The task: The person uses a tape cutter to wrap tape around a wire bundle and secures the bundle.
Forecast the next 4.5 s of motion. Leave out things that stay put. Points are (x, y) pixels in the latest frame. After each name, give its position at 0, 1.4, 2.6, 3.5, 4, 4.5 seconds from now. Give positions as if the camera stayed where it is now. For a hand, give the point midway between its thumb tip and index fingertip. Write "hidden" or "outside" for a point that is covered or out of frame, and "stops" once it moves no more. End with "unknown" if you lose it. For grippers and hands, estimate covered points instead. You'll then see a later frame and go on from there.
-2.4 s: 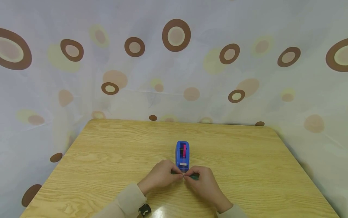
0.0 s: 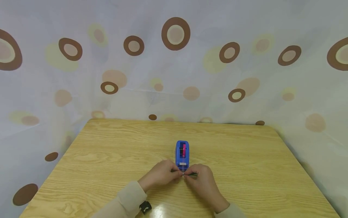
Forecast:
green wire bundle: (183, 174) (183, 172) (182, 170) (182, 169) stops
left hand: (185, 174) (186, 171) (186, 168) (185, 168) (186, 167) (186, 166)
right hand: (188, 173) (188, 171) (186, 169) (187, 169) (187, 168) (186, 166)

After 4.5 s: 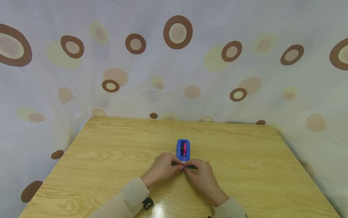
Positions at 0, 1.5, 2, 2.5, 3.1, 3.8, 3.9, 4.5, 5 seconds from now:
green wire bundle: (183, 166) (183, 167) (184, 167) (183, 167) (183, 167) (182, 167) (182, 167) (183, 165) (188, 161)
left hand: (187, 165) (186, 155) (186, 158) (186, 159) (185, 159) (185, 159) (185, 159) (186, 156) (191, 159)
right hand: (187, 165) (189, 165) (188, 165) (188, 166) (187, 166) (187, 166) (187, 165) (187, 163) (192, 160)

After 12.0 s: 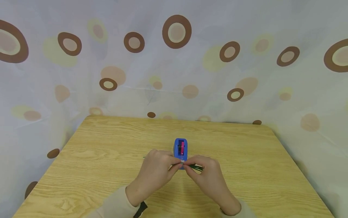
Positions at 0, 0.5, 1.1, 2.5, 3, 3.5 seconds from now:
green wire bundle: (183, 163) (182, 164) (182, 165) (180, 169) (179, 174) (177, 185)
left hand: (185, 163) (186, 163) (186, 163) (177, 168) (172, 173) (169, 183)
right hand: (188, 164) (187, 164) (187, 165) (191, 170) (194, 175) (192, 186)

